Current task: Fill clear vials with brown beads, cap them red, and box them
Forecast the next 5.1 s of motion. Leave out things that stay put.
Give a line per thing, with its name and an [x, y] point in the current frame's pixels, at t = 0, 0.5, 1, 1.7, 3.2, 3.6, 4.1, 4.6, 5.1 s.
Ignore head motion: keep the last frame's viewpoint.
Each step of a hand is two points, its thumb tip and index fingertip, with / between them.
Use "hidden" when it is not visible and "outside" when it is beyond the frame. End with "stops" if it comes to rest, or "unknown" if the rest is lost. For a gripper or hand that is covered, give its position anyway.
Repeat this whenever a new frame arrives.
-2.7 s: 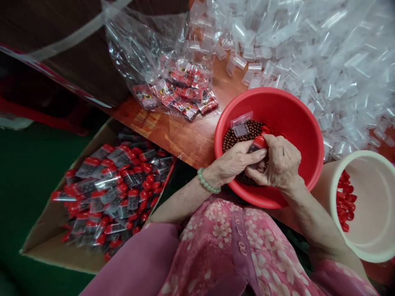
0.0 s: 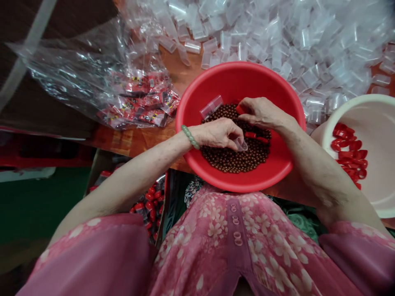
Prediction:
clear plastic vial: [241, 146] [236, 113] [230, 133] hidden [208, 144] [196, 135] [199, 131] [195, 127] [192, 126]
red vial cap: hidden hidden hidden hidden hidden hidden hidden [228, 112] [207, 111]
left hand: [236, 149]/[242, 149] [235, 116]/[233, 114] [222, 128]/[212, 123] [199, 113]/[205, 115] [212, 147]/[218, 148] [208, 146]/[210, 136] [207, 139]/[208, 129] [208, 133]/[209, 123] [204, 131]/[206, 124]
right hand: [240, 117]/[237, 111] [242, 111]/[226, 110] [230, 143]/[225, 137] [223, 159]/[219, 157] [208, 155]/[222, 141] [226, 155]/[231, 143] [242, 126]/[238, 122] [231, 120]/[228, 118] [217, 121]/[198, 110]

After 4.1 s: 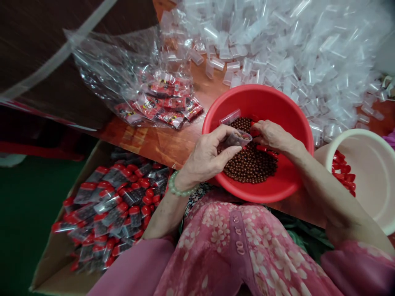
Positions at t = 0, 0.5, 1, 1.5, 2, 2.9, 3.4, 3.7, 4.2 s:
clear plastic vial: [238, 138] [231, 134] [229, 133] [230, 134] [225, 130] [225, 132] [232, 136] [229, 129] [233, 132]
red vial cap: hidden [250, 125] [242, 121] [234, 127] [231, 123] [230, 124] [240, 131] [235, 122] [236, 126]
left hand: [243, 146]/[242, 137] [242, 141]/[240, 132] [239, 139]/[237, 132] [236, 139]/[238, 136] [236, 131]/[235, 130] [236, 130]/[236, 129] [241, 136]/[243, 133] [235, 132]/[238, 129] [238, 135]/[240, 134]
right hand: [256, 138]/[251, 134] [253, 131]/[249, 129] [248, 131]/[234, 119] [245, 141]/[230, 125] [238, 127]/[236, 125] [237, 144]/[230, 128] [248, 129]/[252, 117] [223, 156]/[230, 113] [228, 146]/[231, 119]

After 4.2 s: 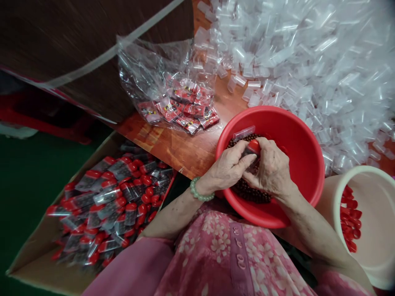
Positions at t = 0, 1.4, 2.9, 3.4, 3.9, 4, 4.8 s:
clear plastic vial: [244, 132] [244, 132] [244, 141] hidden hidden hidden [260, 167]
left hand: [255, 155]/[256, 154] [183, 150]/[186, 133] [235, 143]/[240, 127] [239, 144]/[241, 131] [243, 143]/[245, 131] [243, 143]/[244, 132] [257, 172]/[258, 166]
right hand: [241, 163]/[250, 138] [266, 166]/[268, 163] [254, 149]/[247, 148] [254, 150]/[246, 147] [239, 182]/[228, 174] [238, 184]/[229, 175] [262, 179]/[251, 164]

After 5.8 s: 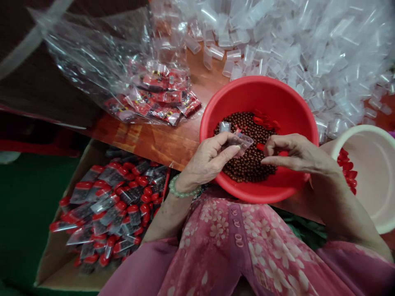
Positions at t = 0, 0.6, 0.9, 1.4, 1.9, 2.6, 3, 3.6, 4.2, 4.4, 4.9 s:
clear plastic vial: [240, 142] [241, 144] [246, 150] [236, 149] [239, 148] [232, 144] [233, 143] [230, 133] [231, 134] [232, 137] [124, 169]
red vial cap: [261, 147] [262, 145] [261, 151] [251, 148] [248, 140] [233, 137] [235, 136] [231, 125] [231, 127] [232, 129] [114, 158]
left hand: [244, 148]/[246, 147] [243, 152]/[245, 147] [247, 155]/[251, 151] [246, 153]/[242, 148] [247, 156]/[246, 152] [250, 151]/[248, 147] [257, 149]/[255, 141] [257, 136]/[252, 129] [252, 134]/[242, 135] [246, 138]/[239, 136] [122, 163]/[118, 153]
right hand: [261, 158]/[272, 157] [265, 151]/[266, 150] [267, 154]/[264, 153] [252, 144]/[252, 140] [249, 147]/[248, 136] [231, 160]/[234, 122] [233, 158]/[232, 120] [228, 151]/[233, 120] [222, 150]/[233, 135] [223, 152]/[233, 135] [268, 122]/[265, 112]

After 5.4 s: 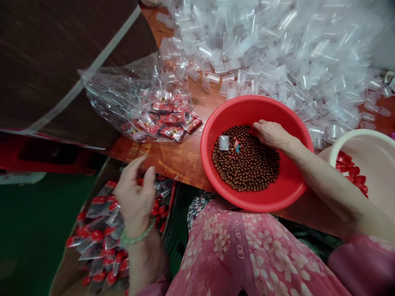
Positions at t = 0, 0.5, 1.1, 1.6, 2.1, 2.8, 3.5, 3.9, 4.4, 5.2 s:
clear plastic vial: [224, 143] [232, 145] [242, 147] hidden hidden [240, 155] [242, 161] [243, 162] [238, 155] [241, 152]
red vial cap: hidden hidden hidden hidden hidden hidden hidden hidden [266, 131] [253, 139]
left hand: [158, 171]/[154, 150] [229, 145]/[229, 147] [241, 151]/[249, 124] [227, 143]/[225, 116] [219, 136]/[218, 115] [244, 161]/[242, 143] [246, 167]/[249, 145] [245, 167]/[250, 149] [241, 160]/[242, 157] [242, 159]/[245, 153]
right hand: [254, 132]/[253, 128] [256, 135]/[256, 130] [246, 145]/[239, 145] [249, 128]/[246, 131] [227, 165]/[220, 162] [246, 165]/[231, 154] [250, 174]/[260, 164] [252, 173]/[261, 164] [263, 137]/[264, 132] [256, 140]/[252, 136]

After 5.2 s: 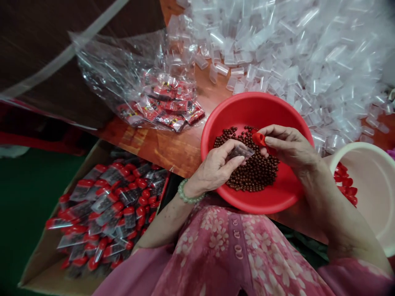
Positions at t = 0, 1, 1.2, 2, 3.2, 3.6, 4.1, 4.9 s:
clear plastic vial: [243, 151] [233, 152] [235, 151] [235, 150] [238, 154] [239, 156] [237, 155] [238, 152]
red vial cap: [259, 139] [238, 147] [240, 146] [241, 144] [242, 146] [243, 147] [239, 149] [241, 145]
left hand: [244, 158]/[248, 153] [235, 156]/[239, 152] [237, 156]/[242, 147] [239, 154]/[240, 153] [238, 161]/[240, 155] [238, 161]/[239, 157] [242, 161]/[234, 158] [246, 156]/[243, 154]
right hand: [262, 141]/[258, 136] [241, 155]/[233, 140] [243, 154]/[237, 139] [244, 149]/[244, 138] [242, 152]/[242, 146] [244, 154]/[241, 148] [233, 170]/[233, 151] [233, 163]/[239, 143]

